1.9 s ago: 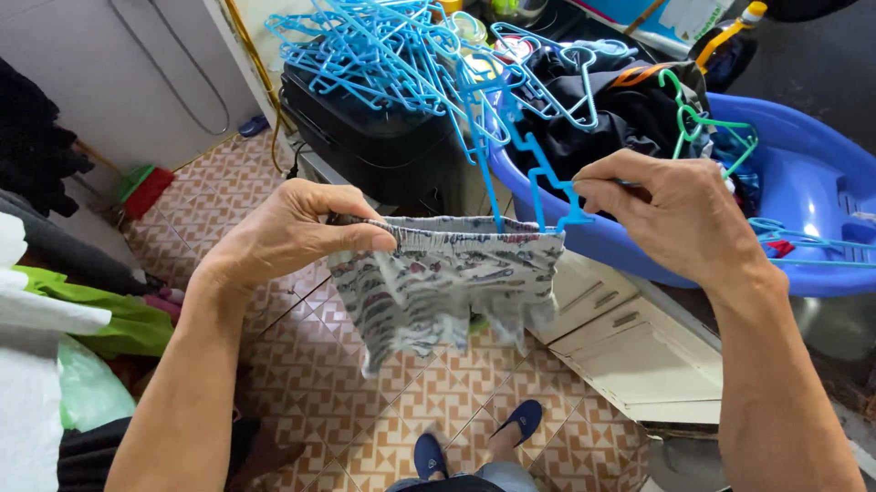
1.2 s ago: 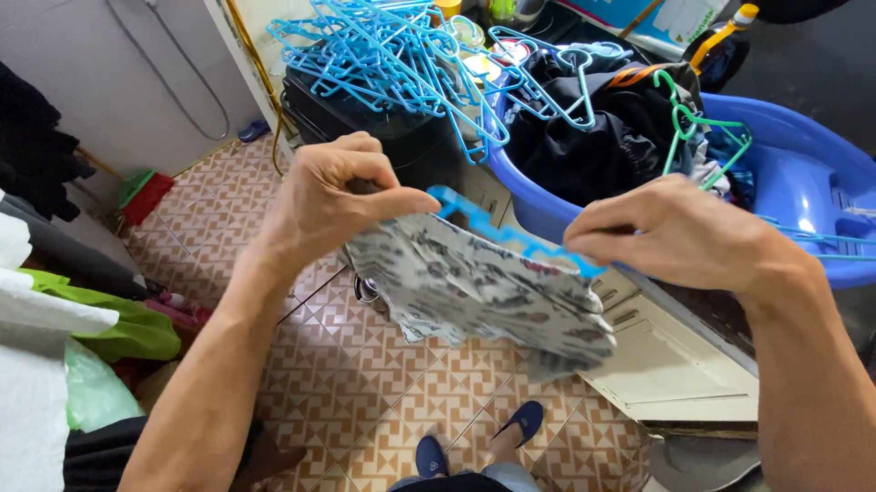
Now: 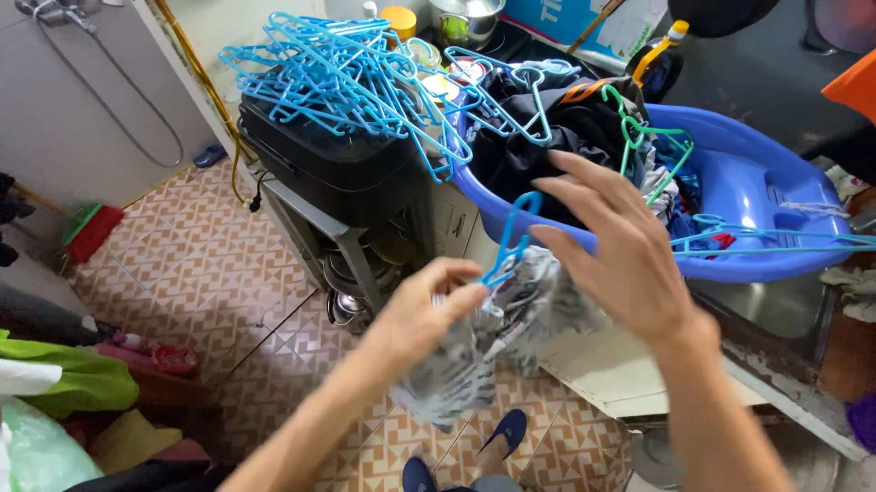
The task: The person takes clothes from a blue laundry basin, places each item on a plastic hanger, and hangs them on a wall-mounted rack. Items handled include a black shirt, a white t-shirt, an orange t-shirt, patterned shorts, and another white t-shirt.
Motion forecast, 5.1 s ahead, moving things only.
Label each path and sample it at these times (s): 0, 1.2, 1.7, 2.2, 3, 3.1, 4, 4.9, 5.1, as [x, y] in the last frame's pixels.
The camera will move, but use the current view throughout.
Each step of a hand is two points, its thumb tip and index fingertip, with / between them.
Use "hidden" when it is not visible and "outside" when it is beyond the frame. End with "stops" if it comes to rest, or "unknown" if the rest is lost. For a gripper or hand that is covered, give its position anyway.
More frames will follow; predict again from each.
grey car-patterned shorts: [486, 328] [609, 381] [639, 386] [655, 387] [608, 366] [596, 357] [657, 350] outside outside
small blue notched hanger: [506, 260] [685, 344] [689, 301] [668, 303] [644, 302] [641, 295] [690, 261] outside outside
left hand: [482, 292]/[488, 276] [466, 243]/[468, 255] [547, 312]/[523, 282] [560, 269]/[559, 270] [549, 262]/[546, 255] [544, 255]/[540, 249] [603, 258]/[591, 264] outside outside
right hand: [536, 229]/[540, 179] [767, 414]/[750, 397] [767, 374]/[752, 362] [804, 359]/[762, 344] [793, 347]/[794, 326] [712, 343]/[719, 318] [757, 344]/[754, 333] outside outside

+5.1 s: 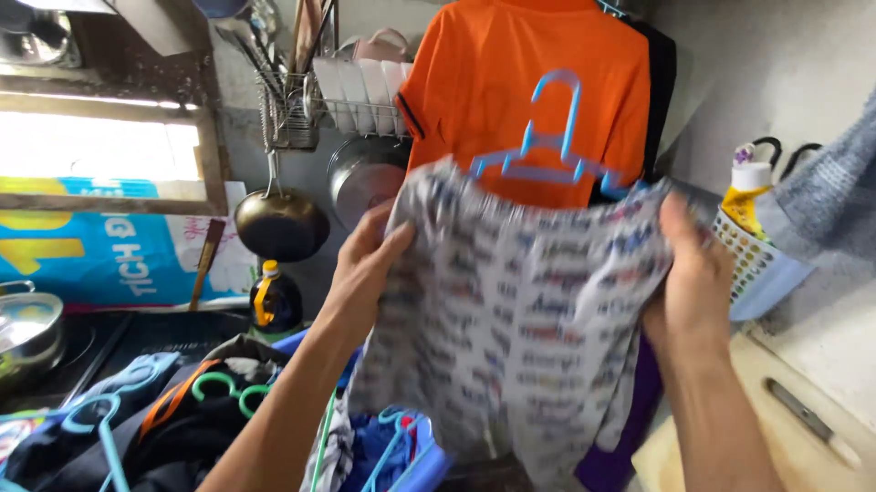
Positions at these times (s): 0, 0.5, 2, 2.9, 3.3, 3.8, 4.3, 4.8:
grey car-patterned shorts: [513, 328] [541, 110] [465, 244] stops
green plastic hanger: hidden hidden [276, 445] [323, 428] [420, 453] [410, 472] [391, 452] [351, 458]
white PSYCHO print t-shirt: [314, 463] [314, 463] [314, 463] [314, 463] [320, 450] [298, 453] [199, 453] outside
left hand: [407, 228]/[410, 205] [448, 64]/[458, 37] outside outside [346, 490]/[325, 461] [256, 438]/[262, 427] [50, 442]/[57, 426] outside
right hand: [668, 202]/[654, 198] outside [395, 476]/[396, 480] [401, 438]/[383, 417] [446, 418]/[444, 428] [426, 425]/[415, 422] [411, 411]/[421, 412] outside

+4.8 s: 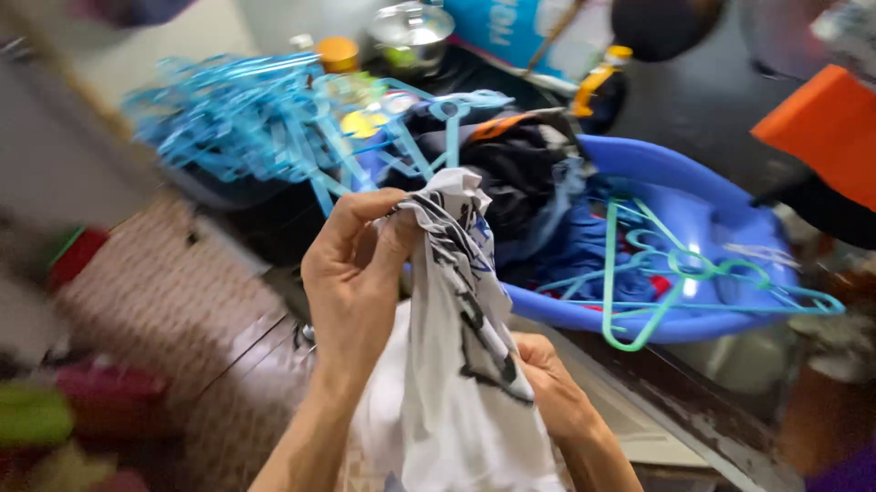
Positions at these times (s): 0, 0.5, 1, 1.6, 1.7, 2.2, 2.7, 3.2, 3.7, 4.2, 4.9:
white PSYCHO print t-shirt: [452, 342] [214, 439] [146, 476] [158, 427] [193, 419] [170, 379] [288, 342] [297, 351] [339, 314] [341, 307] [251, 366]
large light blue ring hanger: [418, 130] [418, 130] [418, 130] [418, 130] [418, 130] [423, 133] [449, 103] [592, 158] [574, 229] stops
small blue notched hanger: [377, 151] [377, 151] [377, 151] [377, 151] [377, 151] [377, 151] [377, 151] [377, 151] [377, 151] [434, 118] [311, 309]
left hand: [407, 216]/[410, 209] [206, 353]/[216, 362] [26, 432]/[72, 418] [13, 412]/[30, 373] [90, 394]/[108, 371] [178, 343]/[200, 316] [272, 296]/[284, 285] [322, 292]/[336, 283] [336, 251]/[344, 236] [336, 260]/[349, 243] [210, 308]/[216, 280]
right hand: [481, 348]/[497, 381] [298, 433]/[302, 386] [248, 309]/[242, 324] [259, 358]/[266, 374] [295, 351]/[310, 367] [420, 169]/[441, 154] [470, 164]/[471, 149] [580, 209]/[580, 189] [446, 180]/[443, 182] [455, 163]/[461, 169] [286, 389]/[290, 379]

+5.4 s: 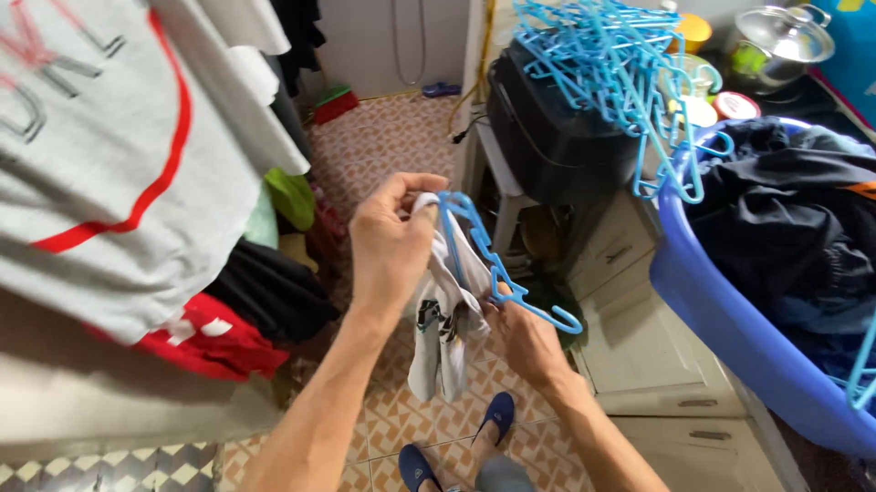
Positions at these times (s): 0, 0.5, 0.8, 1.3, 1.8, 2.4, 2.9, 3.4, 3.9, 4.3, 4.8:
white PSYCHO print t-shirt: [445, 301] [403, 338] [363, 341] [261, 327] [217, 252] [206, 246] [91, 265] outside outside outside outside
small blue notched hanger: [486, 267] [428, 285] [394, 256] [292, 208] [264, 184] [225, 171] [114, 154] outside hidden outside outside
left hand: [434, 210]/[445, 186] [337, 241]/[354, 224] [310, 241]/[323, 233] [218, 276]/[225, 280] [174, 247]/[176, 249] [136, 250]/[165, 252] outside/[15, 262] outside unknown
right hand: [482, 304]/[485, 301] [498, 327]/[511, 328] [471, 289]/[461, 282] [412, 203]/[407, 197] [401, 187]/[393, 178] [331, 120]/[323, 131] [248, 95]/[244, 100] outside outside outside outside

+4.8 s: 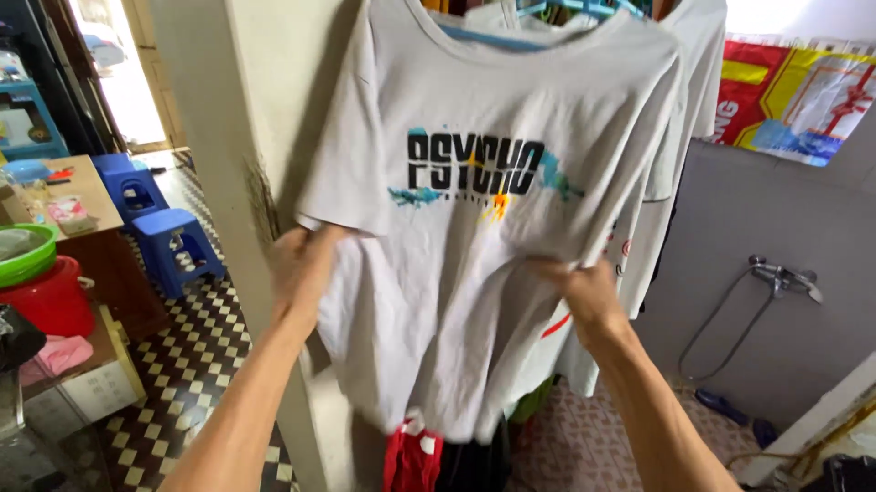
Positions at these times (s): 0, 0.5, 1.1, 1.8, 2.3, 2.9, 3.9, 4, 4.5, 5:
white PSYCHO print t-shirt: [465, 219] [455, 248] [484, 375] stops
left hand: [343, 230]/[337, 252] [326, 351]/[323, 372] [389, 488]/[390, 469] outside outside outside unknown
right hand: [522, 261]/[532, 248] [521, 382]/[522, 391] [519, 472]/[530, 490] outside outside outside unknown

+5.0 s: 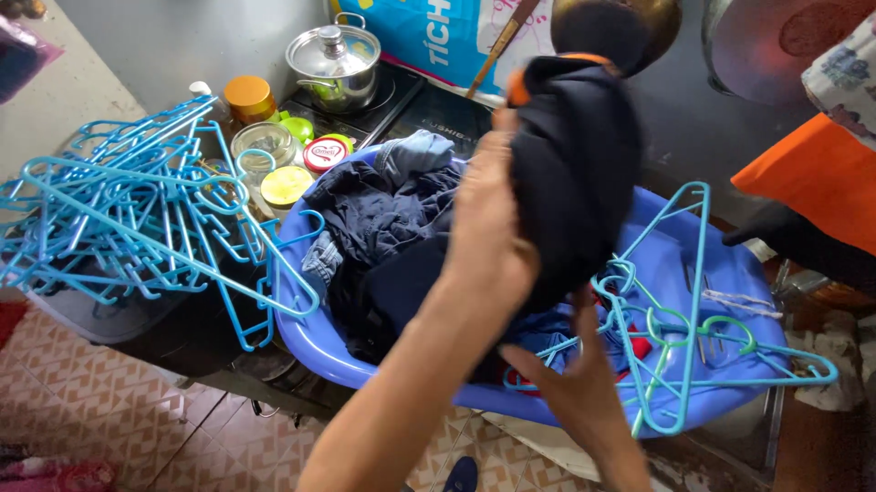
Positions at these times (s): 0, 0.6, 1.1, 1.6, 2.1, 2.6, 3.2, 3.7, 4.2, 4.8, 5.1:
black shorts with orange stripes: [561, 178] [544, 259] [353, 430] outside outside outside outside outside outside [260, 479] [237, 490]
large light blue ring hanger: [185, 219] [185, 219] [185, 219] [185, 219] [185, 219] [185, 219] [185, 219] [238, 197] [324, 111] [459, 216] [459, 216]
small blue notched hanger: [250, 271] [250, 271] [250, 271] [250, 271] [250, 271] [250, 271] [250, 271] [250, 271] [250, 271] [273, 243] [288, 236]
left hand: [508, 118]/[543, 107] [398, 283]/[390, 249] outside unknown
right hand: [507, 349]/[584, 282] [502, 360]/[533, 270] outside/[300, 489] outside outside outside [211, 474]/[226, 479] [271, 261]/[284, 254] [373, 224]/[380, 222] [343, 198]/[360, 213] [363, 201]/[367, 209]

